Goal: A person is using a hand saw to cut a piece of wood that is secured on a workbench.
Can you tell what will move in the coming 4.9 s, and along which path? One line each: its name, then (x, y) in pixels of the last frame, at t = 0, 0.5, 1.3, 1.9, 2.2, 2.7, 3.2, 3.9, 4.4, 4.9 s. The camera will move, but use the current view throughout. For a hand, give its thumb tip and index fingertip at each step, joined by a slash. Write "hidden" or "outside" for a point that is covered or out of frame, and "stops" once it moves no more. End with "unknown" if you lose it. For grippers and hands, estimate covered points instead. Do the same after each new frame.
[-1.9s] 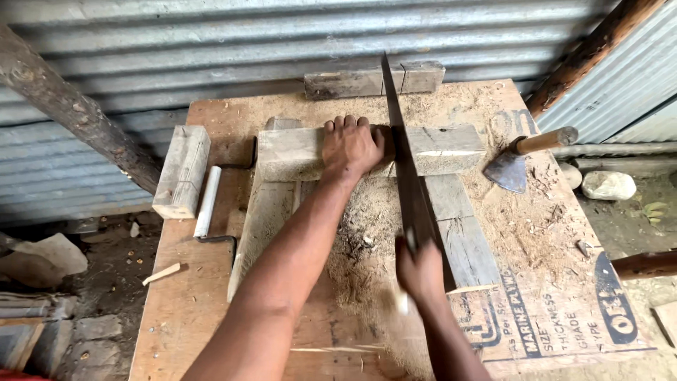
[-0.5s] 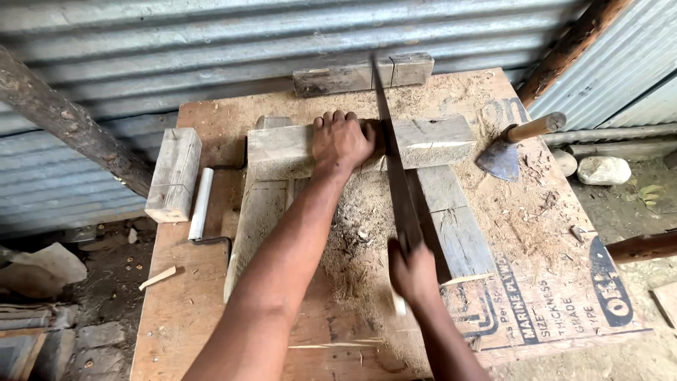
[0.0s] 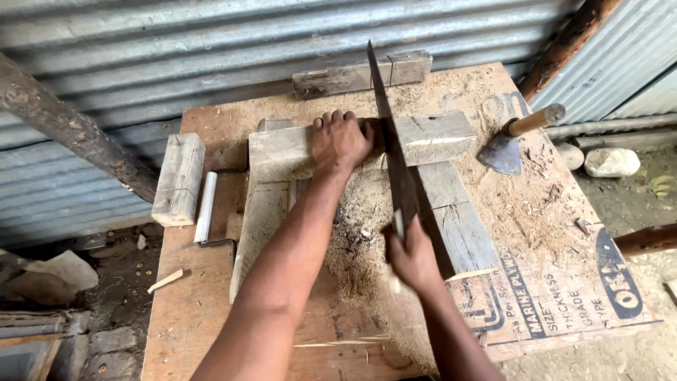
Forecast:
hand saw: (399, 171) (407, 186) (401, 189) (407, 200) (400, 165) (399, 178) (404, 197) (401, 170) (403, 171) (402, 180)
right hand: (384, 236)/(390, 234) (403, 235)/(397, 250) (388, 245)/(394, 258) (404, 252)/(401, 269) (386, 212)/(387, 220) (385, 227)/(391, 241) (392, 256)/(394, 272) (387, 214)/(390, 220) (395, 212)/(397, 221) (395, 223)/(394, 234)

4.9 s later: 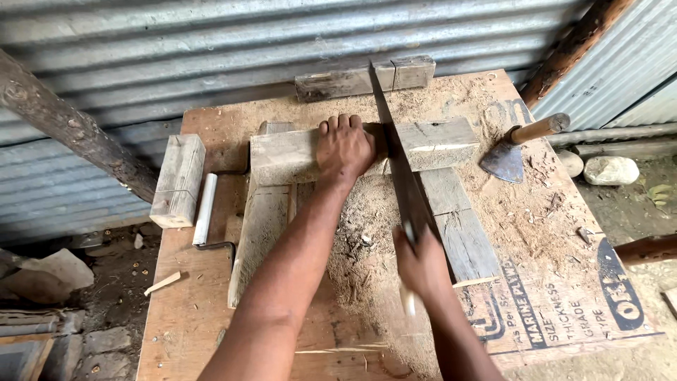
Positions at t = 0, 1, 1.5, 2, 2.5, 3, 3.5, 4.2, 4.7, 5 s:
hand saw: (405, 185) (406, 197) (405, 202) (404, 189) (404, 184) (418, 215) (411, 197) (408, 211) (413, 212) (398, 164)
left hand: (366, 130)/(355, 129) (367, 135)/(356, 132) (365, 133)/(354, 130) (368, 128)/(356, 132) (371, 126)/(355, 134) (367, 129)/(359, 150) (355, 132)/(361, 152) (366, 129)/(355, 146) (365, 135)/(355, 139) (356, 139)/(352, 138)
right hand: (397, 229)/(396, 240) (397, 256)/(397, 271) (398, 261)/(402, 268) (399, 241)/(396, 255) (399, 239)/(396, 248) (412, 276)/(419, 298) (404, 245)/(400, 259) (404, 262)/(406, 289) (407, 285)/(406, 299) (388, 213)/(392, 216)

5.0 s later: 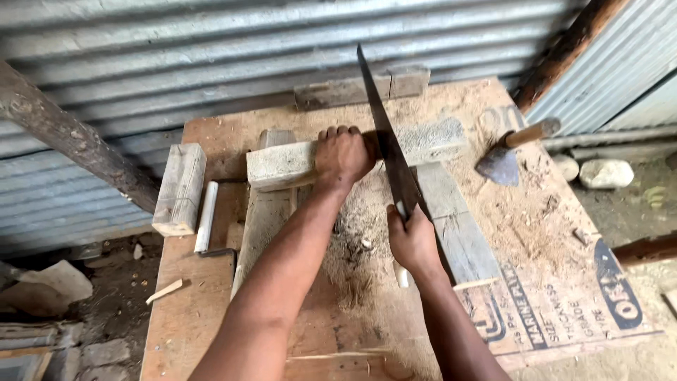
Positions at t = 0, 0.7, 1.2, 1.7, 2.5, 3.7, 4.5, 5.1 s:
hand saw: (397, 169) (401, 203) (397, 181) (394, 169) (407, 212) (411, 218) (400, 183) (399, 171)
left hand: (355, 146)/(351, 145) (352, 144)/(350, 156) (353, 142)/(352, 159) (350, 146)/(348, 144) (361, 143)/(353, 146) (368, 139)/(352, 146) (357, 143)/(351, 152) (355, 144)/(352, 146)
right hand: (388, 217)/(392, 221) (403, 259)/(407, 274) (397, 234)/(393, 246) (382, 214)/(388, 221) (404, 276)/(407, 284) (410, 285)/(413, 314) (398, 234)/(400, 247) (395, 227)/(395, 239)

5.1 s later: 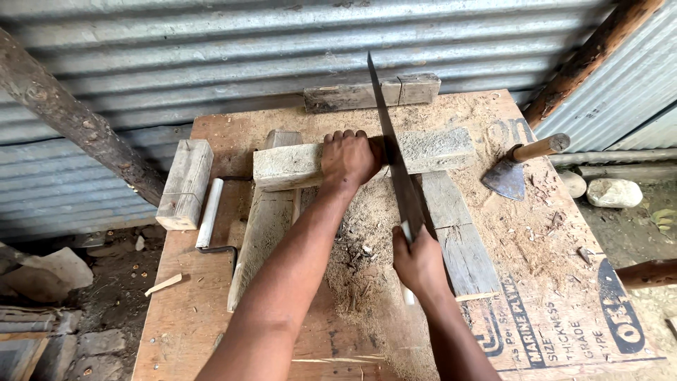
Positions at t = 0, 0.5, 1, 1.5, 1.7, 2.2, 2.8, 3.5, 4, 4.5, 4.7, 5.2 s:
hand saw: (403, 180) (405, 195) (407, 211) (413, 221) (403, 186) (402, 190) (409, 214) (404, 190) (410, 211) (412, 223) (403, 184) (406, 194)
left hand: (361, 150)/(357, 152) (361, 150)/(358, 156) (372, 146)/(357, 156) (373, 145)/(359, 156) (361, 149)/(357, 155) (357, 151)/(357, 162) (370, 148)/(358, 157) (363, 151)/(358, 155) (368, 149)/(358, 161) (376, 146)/(359, 163) (362, 152)/(358, 156) (362, 153)/(358, 152)
right hand: (396, 235)/(396, 248) (401, 246)/(406, 250) (405, 270)/(401, 284) (408, 280)/(401, 302) (398, 234)/(395, 251) (398, 239)/(397, 247) (406, 273)/(406, 291) (395, 243)/(396, 251) (408, 268)/(403, 286) (409, 288)/(406, 315) (394, 237)/(394, 248) (391, 251)/(395, 260)

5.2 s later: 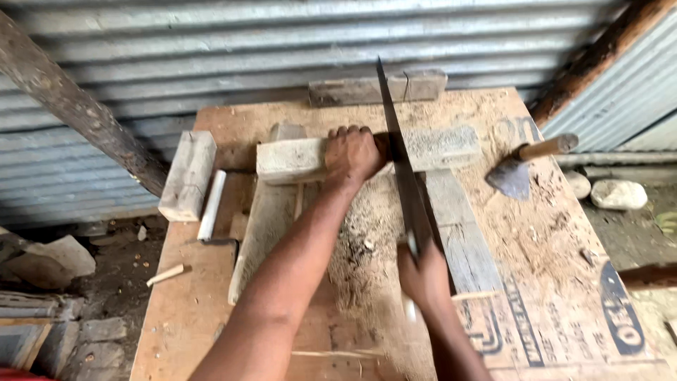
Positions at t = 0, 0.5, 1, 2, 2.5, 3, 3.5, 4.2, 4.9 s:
hand saw: (409, 190) (412, 212) (419, 226) (407, 204) (408, 208) (395, 182) (401, 208) (394, 177) (394, 183)
left hand: (367, 148)/(362, 147) (376, 141)/(363, 155) (381, 142)/(363, 153) (370, 140)/(361, 159) (375, 147)/(357, 146) (364, 144)/(357, 141) (368, 139)/(357, 142) (361, 141)/(354, 145) (363, 138)/(355, 141)
right hand: (393, 247)/(397, 256) (407, 270)/(410, 271) (410, 292)/(410, 317) (406, 256)/(403, 263) (408, 265)/(404, 275) (383, 232)/(384, 236) (390, 263)/(395, 272) (388, 222)/(388, 225) (382, 236)/(388, 241)

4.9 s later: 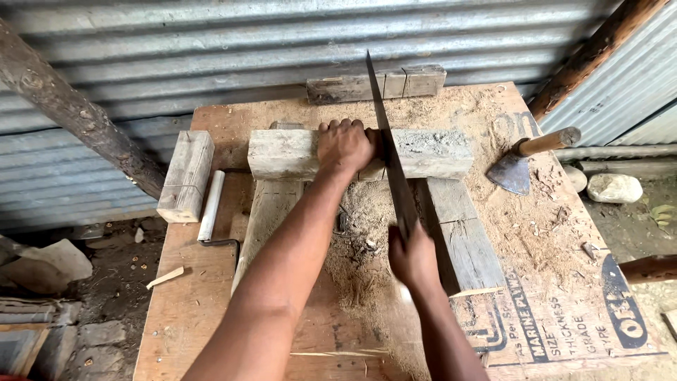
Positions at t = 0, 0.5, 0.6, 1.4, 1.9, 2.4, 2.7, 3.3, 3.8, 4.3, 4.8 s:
hand saw: (398, 180) (398, 172) (398, 190) (408, 212) (402, 210) (398, 199) (399, 184) (399, 195) (407, 218) (408, 224) (400, 202)
right hand: (387, 233)/(393, 238) (393, 220)/(399, 214) (394, 242)/(395, 241) (401, 281)/(405, 293) (393, 274)/(395, 286) (392, 255)/(392, 265) (398, 235)/(401, 227) (397, 247)/(407, 226) (397, 278)/(401, 290) (403, 291)/(403, 301) (397, 256)/(395, 266)

